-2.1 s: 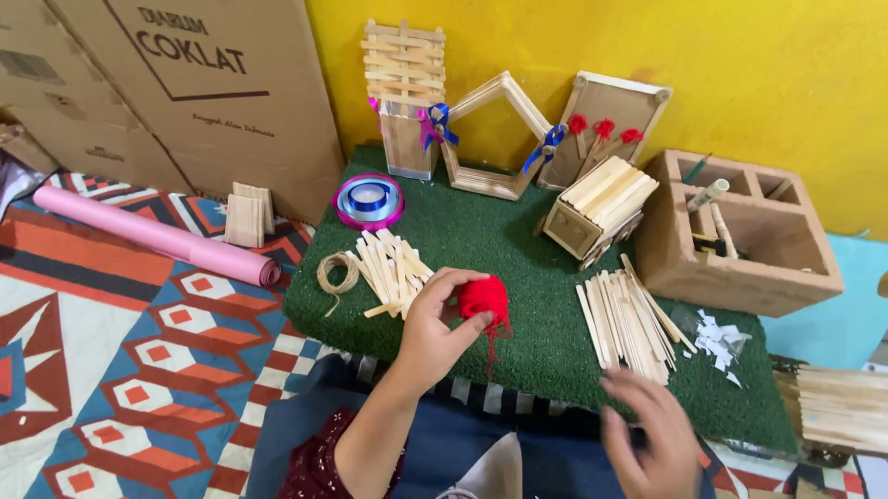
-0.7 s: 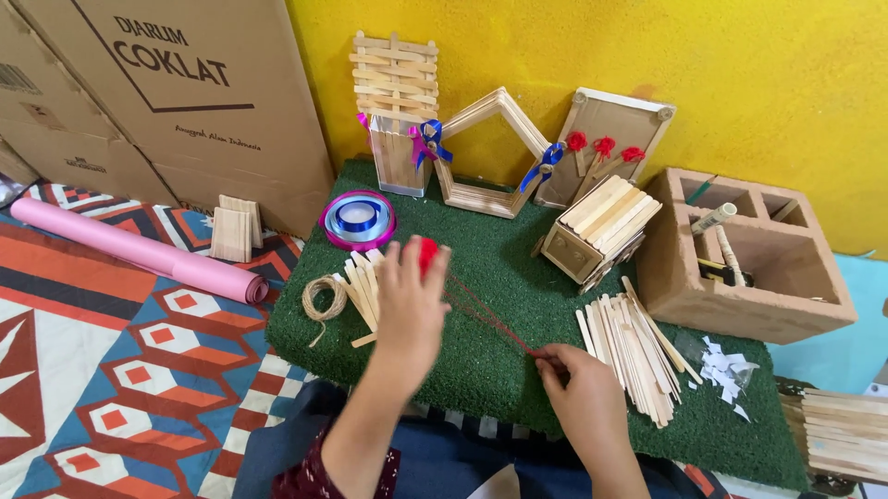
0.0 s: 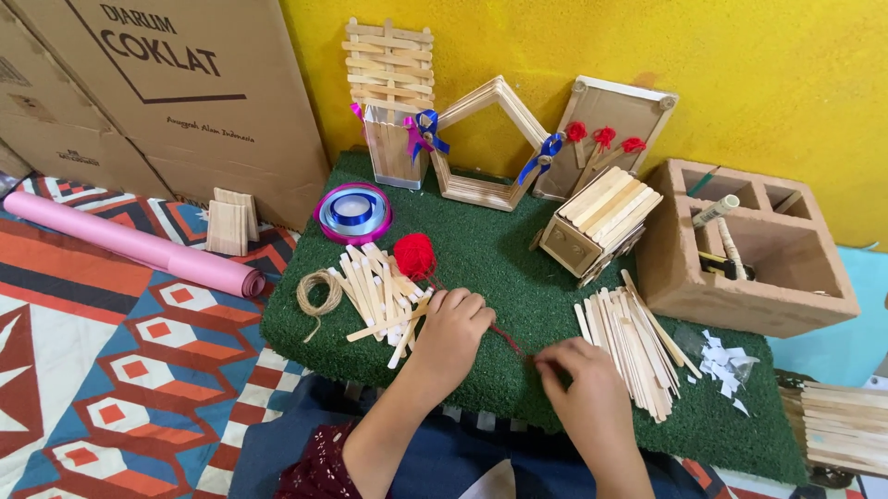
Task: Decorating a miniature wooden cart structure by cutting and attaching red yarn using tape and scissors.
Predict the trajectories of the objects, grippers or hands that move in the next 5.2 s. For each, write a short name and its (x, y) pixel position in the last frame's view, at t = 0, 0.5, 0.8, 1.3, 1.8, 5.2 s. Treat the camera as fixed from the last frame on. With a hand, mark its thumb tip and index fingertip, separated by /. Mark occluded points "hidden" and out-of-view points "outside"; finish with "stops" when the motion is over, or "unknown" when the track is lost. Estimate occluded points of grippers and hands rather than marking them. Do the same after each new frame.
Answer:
left hand: (487, 329)/(493, 317) (494, 334)/(497, 327) (494, 333)/(496, 328) (475, 324)/(482, 316) (471, 321)/(478, 313) (500, 352)/(504, 347)
right hand: (543, 372)/(538, 366) (520, 350)/(518, 344) (562, 371)/(562, 369) (545, 384)/(547, 378) (558, 389)/(557, 381) (565, 482)/(546, 494)

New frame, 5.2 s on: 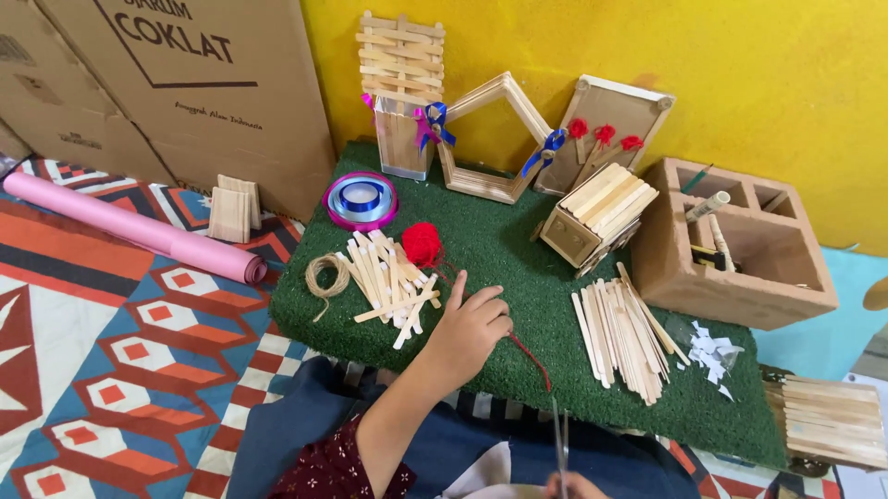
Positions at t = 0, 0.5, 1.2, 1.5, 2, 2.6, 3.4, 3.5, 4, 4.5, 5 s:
black-handled scissors: (562, 455) (508, 403) (520, 378) (523, 377) (501, 383) (533, 380) (534, 337) (531, 335) stops
short red yarn piece: hidden hidden hidden hidden (521, 356) (482, 321) (434, 278) (435, 281) (499, 320) (515, 328) (521, 326)
left hand: (503, 332)/(506, 328) (511, 327)/(513, 323) (513, 336)/(515, 329) (512, 334)/(515, 326) (479, 308)/(486, 291) (501, 371)/(503, 328) (454, 287)/(457, 286) (452, 288)/(455, 288) (507, 326)/(509, 327) (502, 325)/(504, 321) (508, 336)/(517, 312)
right hand: (558, 466)/(539, 477) (493, 426)/(491, 424) (508, 387)/(497, 389) (506, 388)/(500, 393) (512, 394)/(479, 404) (566, 397)/(510, 404) (540, 376)/(561, 357) (531, 376)/(551, 356) (512, 348)/(518, 332) (532, 344)/(531, 338) (539, 346)/(538, 340)

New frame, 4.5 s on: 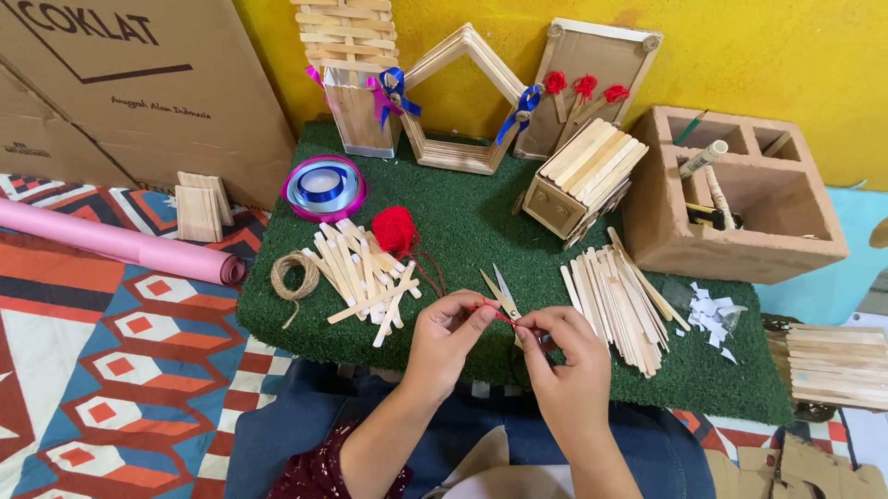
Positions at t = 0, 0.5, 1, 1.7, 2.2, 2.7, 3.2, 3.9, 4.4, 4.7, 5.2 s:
short red yarn piece: (502, 317) (508, 315) (510, 321) (547, 235) (543, 226) (540, 236) (547, 329) (552, 322) (539, 305) stops
left hand: (489, 314)/(491, 310) (495, 327)/(503, 301) (503, 331)/(505, 320) (525, 236)/(533, 227) (530, 217)/(531, 210) (529, 227)/(529, 220) (526, 307)/(531, 303) (530, 318)/(528, 292) (480, 299)/(485, 281) (407, 317)/(403, 295) (293, 303)/(277, 281)
right hand: (521, 335)/(519, 329) (528, 335)/(528, 330) (527, 335)/(528, 333) (569, 243)/(565, 242) (562, 214)/(557, 227) (553, 249)/(554, 246) (563, 348)/(566, 341) (577, 346)/(577, 342) (570, 318)/(569, 317) (576, 332)/(580, 307) (680, 388)/(683, 380)

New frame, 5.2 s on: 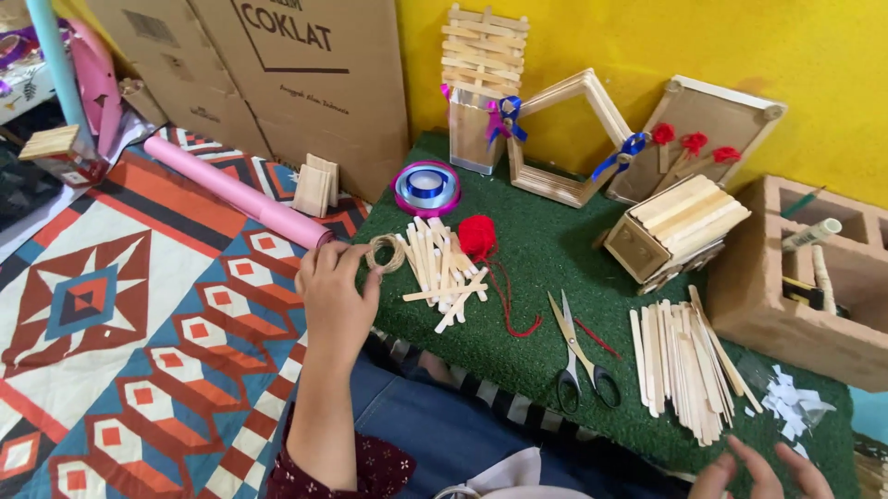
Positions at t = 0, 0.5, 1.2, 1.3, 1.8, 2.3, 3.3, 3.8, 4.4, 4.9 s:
thin white tape roll: hidden hidden hidden hidden hidden hidden (587, 348) (568, 351) (570, 359) (557, 352)
left hand: (379, 273)/(372, 250) (412, 280)/(400, 252) (406, 274)/(407, 255) (404, 275)/(405, 256) (434, 298)/(432, 284) (450, 493)/(456, 480) (560, 346)/(561, 318) (525, 327)/(530, 320) (535, 343)/(546, 344) (553, 370)/(544, 372)
right hand: (733, 464)/(739, 455) (769, 495)/(776, 481) (824, 493)/(824, 484) (825, 497)/(825, 488) outside/(833, 497) outside/(790, 491) (608, 384)/(623, 352) (585, 399)/(626, 343) (595, 393)/(607, 375) (567, 378)/(586, 335)

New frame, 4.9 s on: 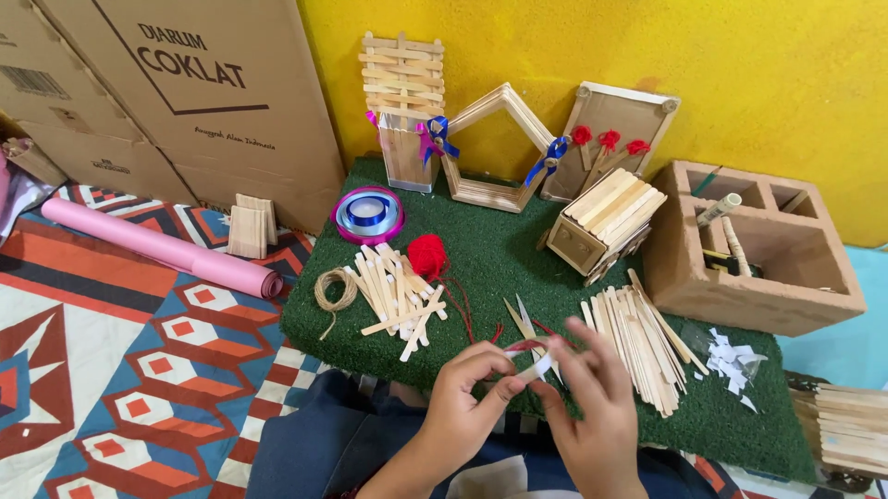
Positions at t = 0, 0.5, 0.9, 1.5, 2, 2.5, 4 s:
black-handled scissors: (531, 340) (531, 340) (531, 340) (531, 340) (553, 381) (561, 413) (564, 435)
thin white tape roll: (524, 365) (517, 385) (537, 389) (473, 355) (470, 372) (480, 389) (487, 433)
left hand: (523, 383)/(515, 387) (522, 384)/(524, 385) (544, 409)/(539, 380) (472, 364)/(472, 338) (474, 367)/(480, 337) (484, 404)/(503, 355) (496, 444)/(523, 410)
right hand: (538, 388)/(548, 343) (538, 404)/(538, 387) (555, 413)/(553, 400) (587, 394)/(594, 376) (580, 423)/(573, 387) (544, 474)/(566, 413) (575, 485)/(582, 443)

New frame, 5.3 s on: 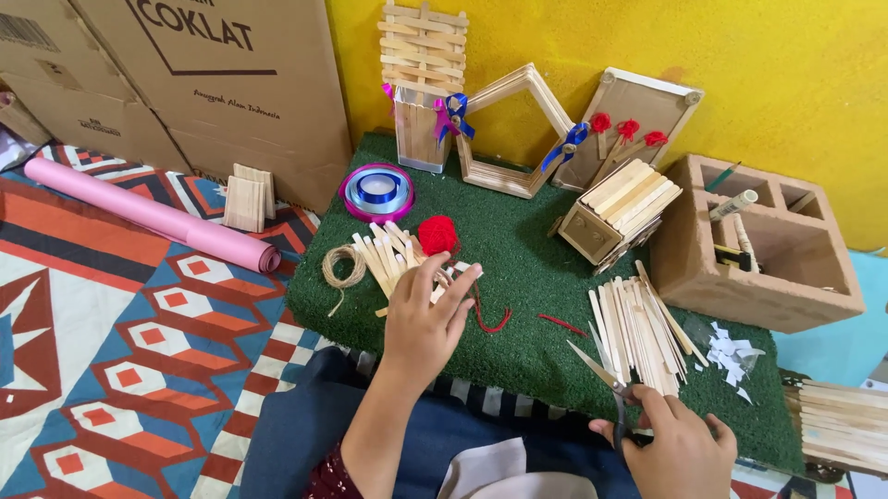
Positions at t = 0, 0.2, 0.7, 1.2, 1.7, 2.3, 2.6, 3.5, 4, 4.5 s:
black-handled scissors: (619, 390) (612, 387) (526, 406) (527, 403) (527, 400) (529, 398) (530, 399) (552, 383) (541, 390) (535, 385)
small white tape strip: (462, 268) (472, 302) (521, 353) (522, 353) (521, 348) (521, 348) (517, 347) (502, 342) (466, 275) (498, 302)
small white tape strip: hidden hidden hidden hidden hidden hidden hidden (538, 344) (510, 348) (513, 346)
left hand: (467, 302)/(476, 270) (480, 318)/(483, 299) (518, 362)/(497, 296) (519, 360)/(514, 347) (516, 356)/(512, 337) (516, 355)/(513, 345) (514, 354)/(512, 345) (500, 353)/(494, 330) (507, 354)/(501, 328) (510, 360)/(512, 352)
right hand: (590, 427)/(633, 401) (578, 427)/(620, 393) (491, 444)/(518, 411) (492, 442)/(518, 420) (491, 440)/(516, 417) (492, 440)/(519, 420) (497, 441)/(524, 423) (513, 428)/(552, 389) (541, 431)/(564, 390) (541, 424)/(551, 380)

